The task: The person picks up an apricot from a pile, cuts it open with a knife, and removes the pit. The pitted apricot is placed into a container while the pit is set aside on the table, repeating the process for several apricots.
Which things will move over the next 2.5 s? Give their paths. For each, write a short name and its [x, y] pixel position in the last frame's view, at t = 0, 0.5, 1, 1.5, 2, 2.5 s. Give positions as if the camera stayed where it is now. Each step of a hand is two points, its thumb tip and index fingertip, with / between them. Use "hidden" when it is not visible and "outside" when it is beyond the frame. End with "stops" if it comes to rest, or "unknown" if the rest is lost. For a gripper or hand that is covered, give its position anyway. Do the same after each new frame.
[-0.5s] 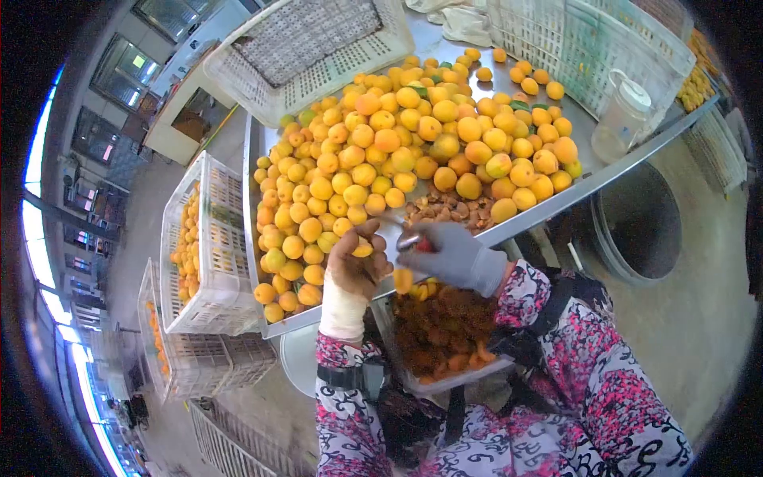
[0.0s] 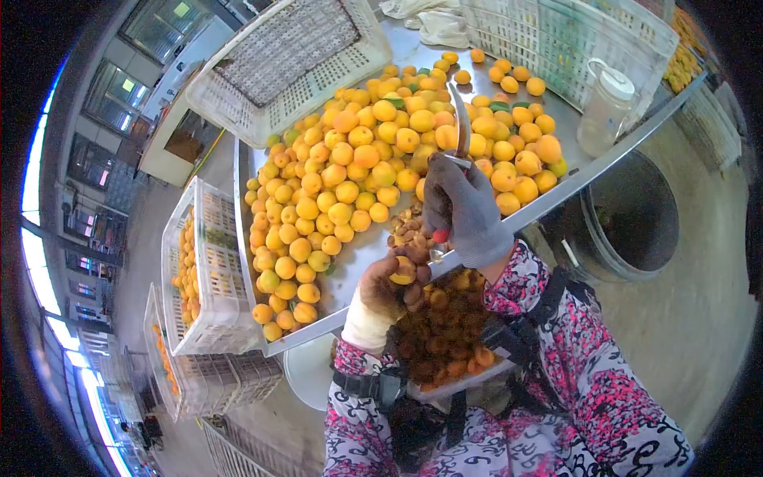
curved knife with red handle: [457, 165] [449, 173] [458, 171] [468, 155] [379, 245] [387, 253]
apricot half: [403, 272] [416, 266] [416, 268] [402, 254] hidden hidden
left hand: [387, 259]/[418, 254] [393, 242]/[427, 246] [397, 240]/[422, 240] [390, 233]/[418, 238] [359, 232]/[387, 232] [374, 244]/[390, 237]
right hand: [437, 158]/[437, 184] [413, 176]/[420, 189] [421, 172]/[424, 192] [439, 150]/[436, 179] [379, 263]/[382, 241] [384, 274]/[388, 248]

